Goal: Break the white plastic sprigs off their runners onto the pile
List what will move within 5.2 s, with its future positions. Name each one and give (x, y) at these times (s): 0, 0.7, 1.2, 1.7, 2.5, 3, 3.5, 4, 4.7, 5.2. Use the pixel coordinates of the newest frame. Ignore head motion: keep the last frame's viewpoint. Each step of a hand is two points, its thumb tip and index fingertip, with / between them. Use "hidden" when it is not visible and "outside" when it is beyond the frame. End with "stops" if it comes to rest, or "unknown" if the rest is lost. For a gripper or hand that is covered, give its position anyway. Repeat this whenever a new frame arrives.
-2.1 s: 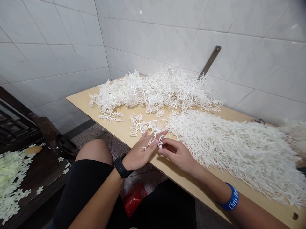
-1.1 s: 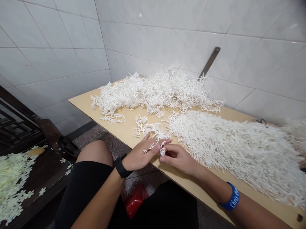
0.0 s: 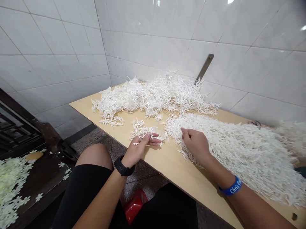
white plastic runner with sprigs: (145, 133) (151, 136) (153, 137) (153, 144) (139, 133) (144, 135) (145, 135) (143, 135) (149, 137) (148, 141)
white plastic sprig: hidden hidden hidden hidden (172, 152) (182, 126) (190, 124) hidden hidden hidden
left hand: (151, 132)/(158, 136) (158, 142)/(160, 136) (161, 144)/(160, 145) (154, 137)/(151, 148) (137, 124)/(134, 132) (143, 126)/(140, 135) (145, 128)/(140, 136) (143, 126)/(141, 132) (148, 137)/(149, 135) (149, 137)/(151, 134)
right hand: (182, 129)/(186, 140) (166, 142)/(162, 143) (164, 144)/(166, 153) (161, 153)/(174, 163) (173, 151)/(174, 159) (180, 128)/(178, 133) (187, 125)/(186, 118) (183, 132)/(177, 125) (162, 148)/(157, 136) (158, 154)/(153, 141)

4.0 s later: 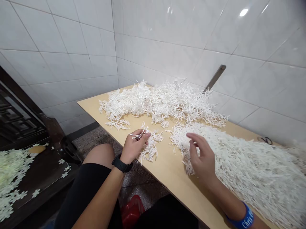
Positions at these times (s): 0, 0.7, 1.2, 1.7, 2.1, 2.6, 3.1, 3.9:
white plastic runner with sprigs: (150, 143) (155, 146) (154, 150) (156, 154) (155, 156) (157, 155) (151, 144) (156, 147)
white plastic sprig: hidden hidden hidden hidden hidden (165, 152) (164, 169) (175, 148)
left hand: (150, 134)/(147, 139) (155, 146)/(155, 144) (156, 147)/(157, 142) (157, 147)/(158, 144) (159, 150)/(160, 149) (160, 152)/(160, 151) (151, 139)/(149, 148) (155, 144)/(155, 144)
right hand: (192, 145)/(186, 136) (168, 159)/(165, 146) (165, 165)/(160, 151) (164, 165)/(159, 149) (166, 162)/(160, 147) (167, 152)/(165, 155) (165, 165)/(168, 180) (174, 148)/(175, 153)

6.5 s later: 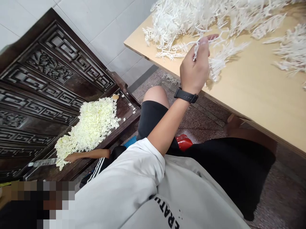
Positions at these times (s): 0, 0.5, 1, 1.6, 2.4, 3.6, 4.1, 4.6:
white plastic runner with sprigs: (220, 57) (221, 54) (222, 58) (237, 63) (221, 64) (229, 72) (227, 69) (202, 57)
left hand: (198, 38)/(213, 36) (204, 40)/(219, 37) (210, 37)/(236, 31) (249, 56)/(268, 35) (219, 39)/(223, 56) (243, 45)/(250, 45) (221, 44)/(218, 64) (199, 46)/(195, 55)

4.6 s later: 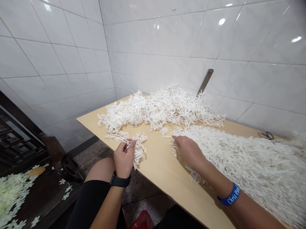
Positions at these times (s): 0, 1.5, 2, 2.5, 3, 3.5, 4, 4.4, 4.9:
white plastic runner with sprigs: (138, 147) (147, 164) (145, 166) (144, 166) (146, 170) (135, 153) (138, 154) stops
white plastic sprig: hidden hidden hidden hidden hidden (157, 156) (171, 143) (167, 146) hidden
left hand: (134, 142)/(134, 144) (153, 158)/(151, 152) (153, 157)/(152, 156) (154, 157)/(151, 155) (154, 154)/(153, 159) (137, 141)/(136, 146) (140, 143)/(139, 147) (146, 146)/(131, 130) (157, 154)/(160, 148)
right hand: (181, 144)/(172, 140) (156, 155)/(154, 159) (155, 160)/(157, 166) (153, 163)/(154, 163) (152, 162)/(160, 171) (156, 160)/(155, 168) (167, 146)/(176, 151) (165, 149)/(166, 155) (179, 144)/(182, 152)

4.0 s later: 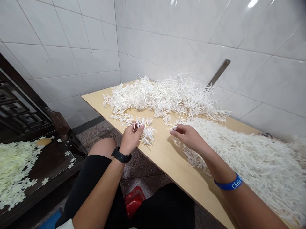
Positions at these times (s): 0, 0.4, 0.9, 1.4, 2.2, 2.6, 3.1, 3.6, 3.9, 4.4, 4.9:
left hand: (144, 125)/(142, 129) (149, 129)/(137, 112) (161, 136)/(165, 130) (163, 140)/(167, 137) (180, 130)/(184, 129) (181, 129)/(184, 129) (179, 133)/(183, 134) (166, 149)/(165, 149) (147, 133)/(144, 131) (167, 149)/(168, 152) (142, 131)/(140, 131)
right hand: (170, 131)/(177, 137) (168, 134)/(167, 140) (181, 131)/(182, 139) (191, 133)/(196, 141) (181, 131)/(182, 128) (184, 128)/(182, 132) (184, 134)/(192, 138) (185, 137)/(181, 145) (199, 103)/(203, 84) (173, 149)/(172, 157) (179, 129)/(176, 126)

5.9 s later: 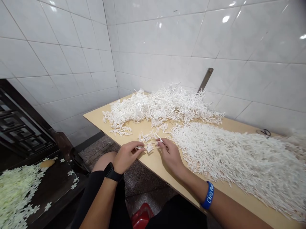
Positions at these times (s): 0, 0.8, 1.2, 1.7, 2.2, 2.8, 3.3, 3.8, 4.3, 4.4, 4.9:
white plastic runner with sprigs: (149, 142) (143, 158) (151, 188) (147, 186) (156, 175) (155, 170) (157, 173) (160, 167) (153, 182) (153, 174) (158, 161)
left hand: (145, 148)/(146, 147) (139, 145)/(138, 146) (149, 150)/(149, 156) (148, 139)/(147, 135) (161, 145)/(168, 150) (160, 134)/(165, 137) (159, 136)/(161, 139) (161, 140)/(162, 145) (154, 134)/(155, 136) (158, 138)/(158, 134) (158, 139)/(159, 143)
right hand: (160, 142)/(155, 141) (156, 153)/(152, 143) (141, 166)/(149, 182) (145, 165)/(150, 181) (155, 149)/(159, 161) (156, 146)/(158, 159) (157, 147)/(158, 157) (163, 140)/(162, 151) (152, 155)/(152, 167) (157, 148)/(155, 157) (164, 139)/(165, 151)

